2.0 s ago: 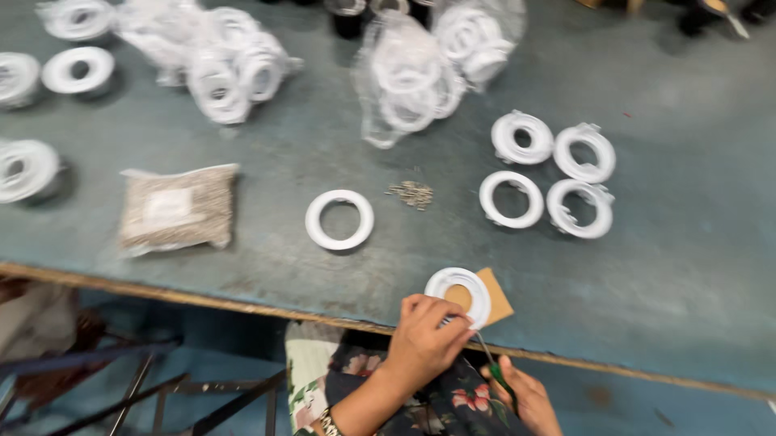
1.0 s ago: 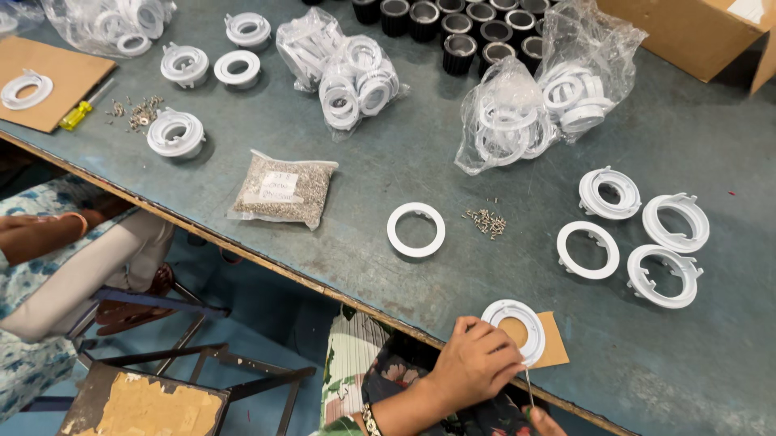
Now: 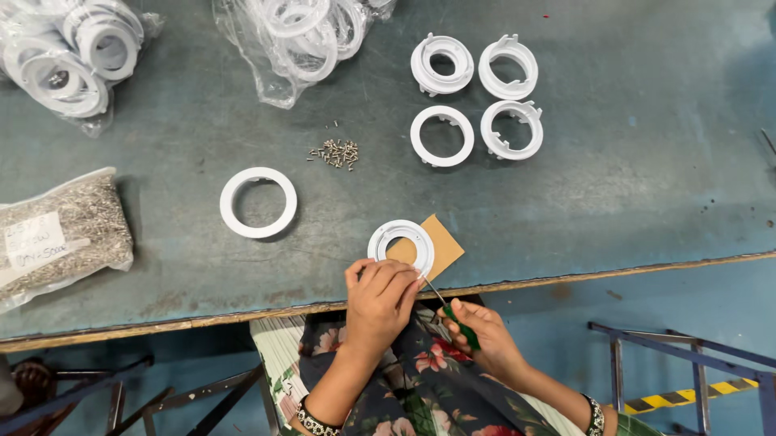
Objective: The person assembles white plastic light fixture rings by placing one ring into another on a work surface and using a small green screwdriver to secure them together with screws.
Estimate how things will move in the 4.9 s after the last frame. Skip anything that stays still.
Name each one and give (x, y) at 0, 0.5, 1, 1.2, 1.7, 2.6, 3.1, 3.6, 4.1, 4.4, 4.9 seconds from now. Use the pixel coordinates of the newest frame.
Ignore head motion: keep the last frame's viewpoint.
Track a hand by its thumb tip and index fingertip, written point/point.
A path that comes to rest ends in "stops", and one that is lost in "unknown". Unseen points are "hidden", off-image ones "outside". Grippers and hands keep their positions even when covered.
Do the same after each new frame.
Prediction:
white plastic fixture ring assembly: (401, 252) (421, 242) (419, 243) (416, 247) (413, 255) (414, 245) (417, 247) (424, 246) stops
small green screwdriver: (452, 316) (461, 309) (454, 308) (457, 310) (457, 311) (456, 314) (454, 320) (469, 321) (471, 309) stops
left hand: (421, 279)/(416, 274) (437, 271)/(433, 267) (430, 274)/(428, 269) (431, 278)/(428, 272) (427, 288)/(423, 284) (428, 277)/(425, 273) (430, 279)/(429, 275) (387, 259)/(402, 246) (424, 284)/(431, 269) (440, 287)/(441, 261) (432, 284)/(437, 267)
right hand: (458, 301)/(444, 316) (463, 304)/(452, 309) (467, 298)/(446, 320) (463, 307)/(447, 312) (468, 304)/(449, 322) (464, 308)/(446, 314) (463, 309)/(445, 331) (482, 312)/(455, 331) (477, 315)/(458, 319) (477, 314)/(457, 317) (470, 316)/(457, 314)

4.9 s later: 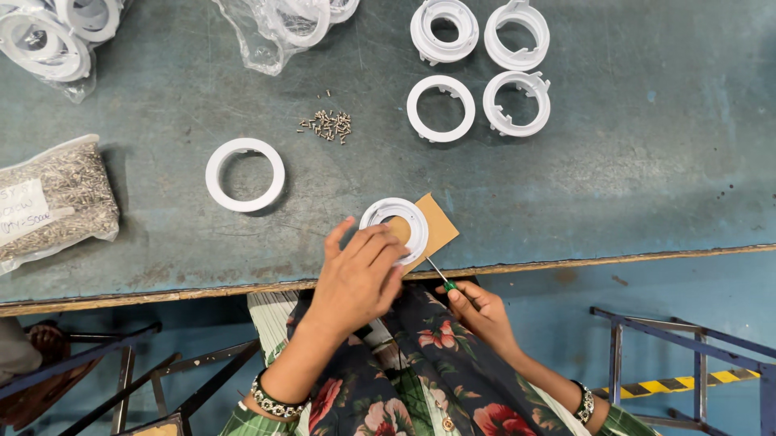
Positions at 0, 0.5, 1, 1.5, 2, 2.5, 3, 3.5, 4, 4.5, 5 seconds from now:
small green screwdriver: (449, 285) (441, 286) (445, 285) (440, 295) (442, 293) (442, 295) (465, 293) (461, 296) (437, 290) (432, 287) (440, 287)
left hand: (403, 269)/(405, 251) (414, 263)/(410, 247) (412, 260)/(412, 247) (407, 260)/(409, 249) (406, 263)/(407, 252) (406, 264)/(406, 254) (389, 269)/(390, 256) (423, 263)/(411, 240) (407, 261)/(402, 244) stops
right hand: (452, 293)/(440, 292) (442, 295)/(435, 288) (444, 296)/(448, 283) (450, 285)/(435, 309) (453, 286)/(436, 302) (451, 288)/(435, 304) (474, 282)/(453, 309) (471, 290)/(448, 304) (442, 296)/(427, 295) (436, 295)/(424, 288) (445, 291)/(436, 300)

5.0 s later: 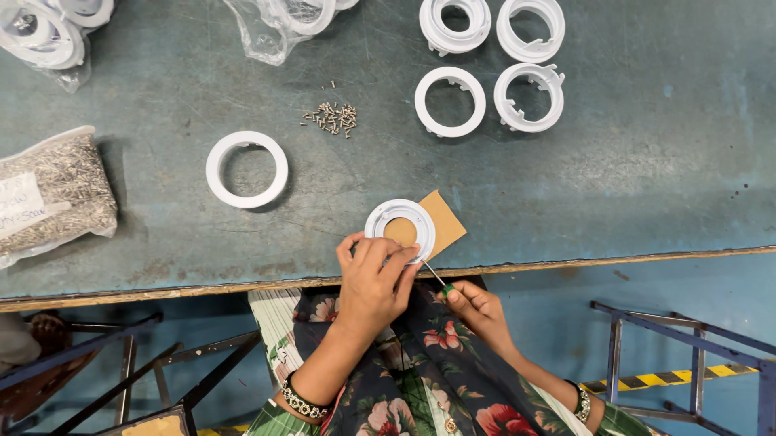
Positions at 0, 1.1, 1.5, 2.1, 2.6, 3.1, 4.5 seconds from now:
white plastic fixture ring assembly: (400, 233) (414, 241) (414, 243) (411, 242) (404, 241) (402, 241) (401, 246)
small green screwdriver: (446, 287) (453, 302) (457, 302) (456, 308) (452, 299) stops
left hand: (417, 265)/(415, 248) (429, 275)/(429, 256) (430, 277)/(429, 257) (427, 275)/(427, 257) (422, 273)/(420, 253) (421, 275)/(419, 257) (418, 279)/(417, 262)
right hand: (451, 292)/(441, 300) (460, 294)/(453, 311) (465, 293)/(451, 310) (456, 297)/(452, 315) (457, 296)/(450, 307) (461, 294)/(445, 319) (450, 308)/(437, 305)

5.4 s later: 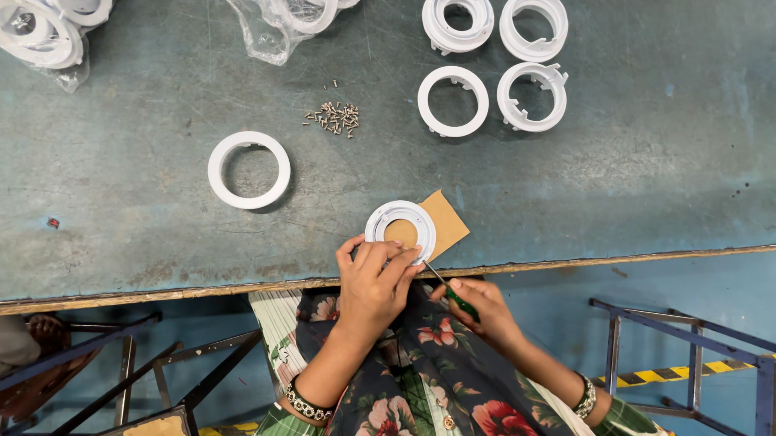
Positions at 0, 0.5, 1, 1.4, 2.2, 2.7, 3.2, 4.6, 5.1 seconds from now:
small green screwdriver: (451, 292) (451, 291) (469, 293) (466, 288) (463, 286) (458, 287) (457, 289) (459, 305) (465, 298)
left hand: (418, 266)/(415, 249) (419, 265)/(417, 250) (413, 269)/(414, 251) (386, 260)/(387, 239) (429, 268)/(420, 245) (424, 267)/(423, 248) (423, 268)/(423, 249) (419, 276)/(420, 257) (423, 275)/(399, 230)
right hand: (455, 285)/(439, 296) (454, 289)/(437, 297) (476, 286)/(454, 294) (475, 285)/(448, 287) (464, 296)/(451, 285) (457, 295)/(446, 286) (456, 297)/(446, 286) (467, 287)/(453, 308) (465, 305)/(461, 297)

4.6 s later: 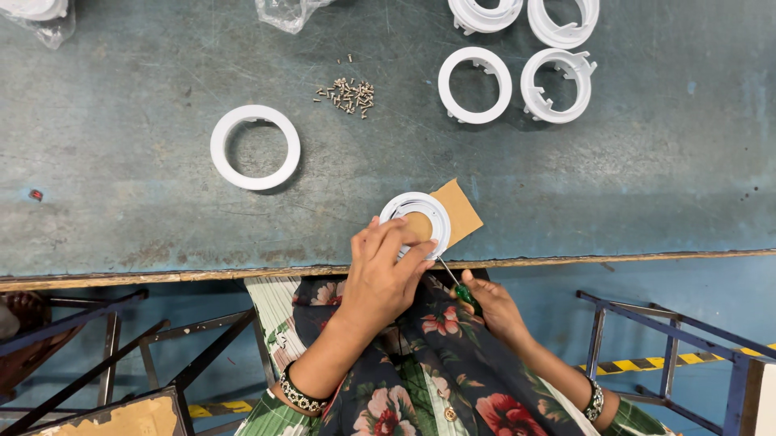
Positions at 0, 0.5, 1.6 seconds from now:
left hand: (429, 262)/(432, 242) (435, 262)/(414, 214) (433, 264)/(402, 224)
right hand: (469, 271)/(453, 291) (468, 289)/(463, 281) (473, 290)/(458, 291)

